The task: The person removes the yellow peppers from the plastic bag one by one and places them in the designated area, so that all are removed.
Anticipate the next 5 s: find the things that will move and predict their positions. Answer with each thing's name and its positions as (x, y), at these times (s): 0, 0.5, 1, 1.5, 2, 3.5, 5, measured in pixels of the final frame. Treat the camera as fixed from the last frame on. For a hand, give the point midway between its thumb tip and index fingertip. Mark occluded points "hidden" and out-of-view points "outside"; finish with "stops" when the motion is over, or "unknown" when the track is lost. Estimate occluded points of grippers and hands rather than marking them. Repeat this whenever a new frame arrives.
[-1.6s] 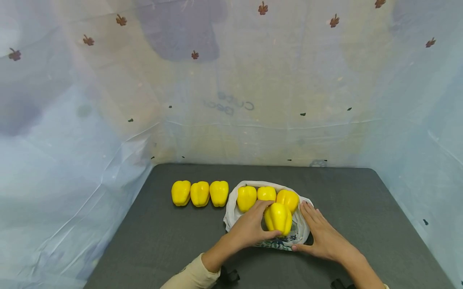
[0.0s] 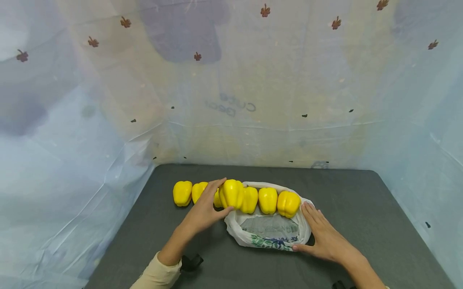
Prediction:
yellow bell pepper: (231, 194) (215, 189) (198, 184) (186, 181) (174, 179) (163, 188) (166, 191)
left hand: (227, 194) (209, 189) (193, 184) (179, 181) (168, 180) (159, 188) (162, 190)

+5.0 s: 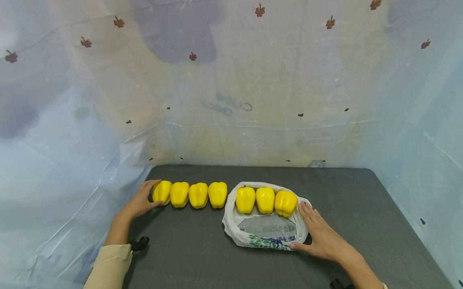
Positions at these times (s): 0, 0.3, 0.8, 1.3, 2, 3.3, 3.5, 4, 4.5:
left hand: (158, 192) (162, 189) (178, 186) (198, 188) (223, 195) (241, 202) stops

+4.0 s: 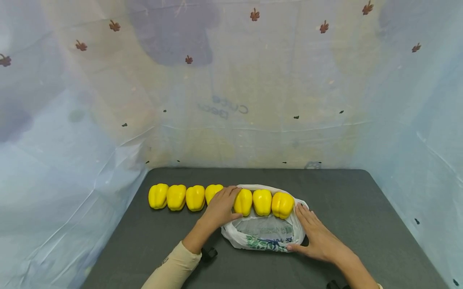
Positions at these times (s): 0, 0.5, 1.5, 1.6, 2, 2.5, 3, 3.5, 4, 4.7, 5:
yellow bell pepper: (243, 202) (243, 203) (233, 198) (231, 198) (221, 201) (212, 209) (208, 218) (209, 222) stops
left hand: (239, 203) (239, 203) (227, 198) (225, 199) (216, 203) (207, 209) (203, 219) (205, 223) stops

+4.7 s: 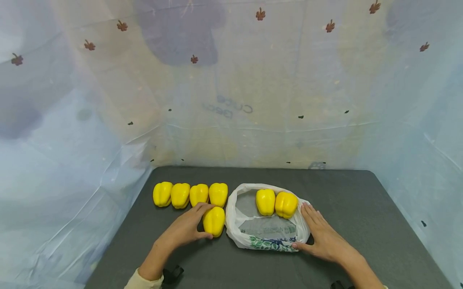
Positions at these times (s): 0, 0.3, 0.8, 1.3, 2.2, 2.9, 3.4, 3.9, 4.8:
left hand: (211, 222) (211, 221) (210, 221) (217, 212) (243, 204) (255, 203) (262, 203) stops

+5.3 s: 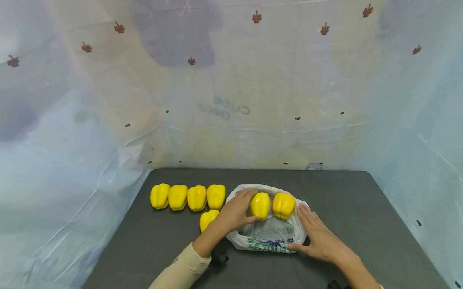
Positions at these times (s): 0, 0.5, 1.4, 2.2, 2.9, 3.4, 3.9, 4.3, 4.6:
yellow bell pepper: (260, 206) (256, 206) (234, 204) (210, 205) (194, 208) (186, 214) (185, 222) (188, 223) (189, 223)
left hand: (256, 206) (251, 206) (228, 205) (204, 206) (188, 209) (180, 215) (180, 222) (183, 224) (183, 223)

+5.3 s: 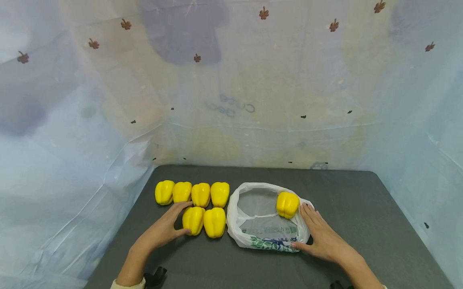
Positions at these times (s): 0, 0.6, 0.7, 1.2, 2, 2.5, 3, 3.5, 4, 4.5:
left hand: (189, 218) (212, 206) (217, 205) (239, 204) (264, 205) (276, 206) (282, 204) stops

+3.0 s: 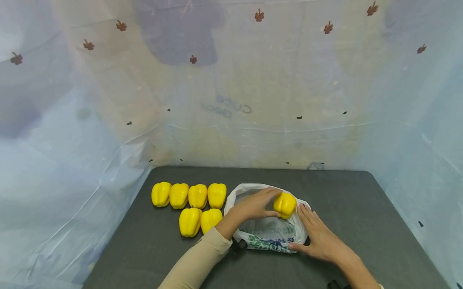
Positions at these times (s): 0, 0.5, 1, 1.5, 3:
yellow bell pepper: (284, 206) (284, 205) (284, 206) (284, 207) (271, 207)
left hand: (278, 205) (280, 204) (279, 204) (280, 206) (267, 208)

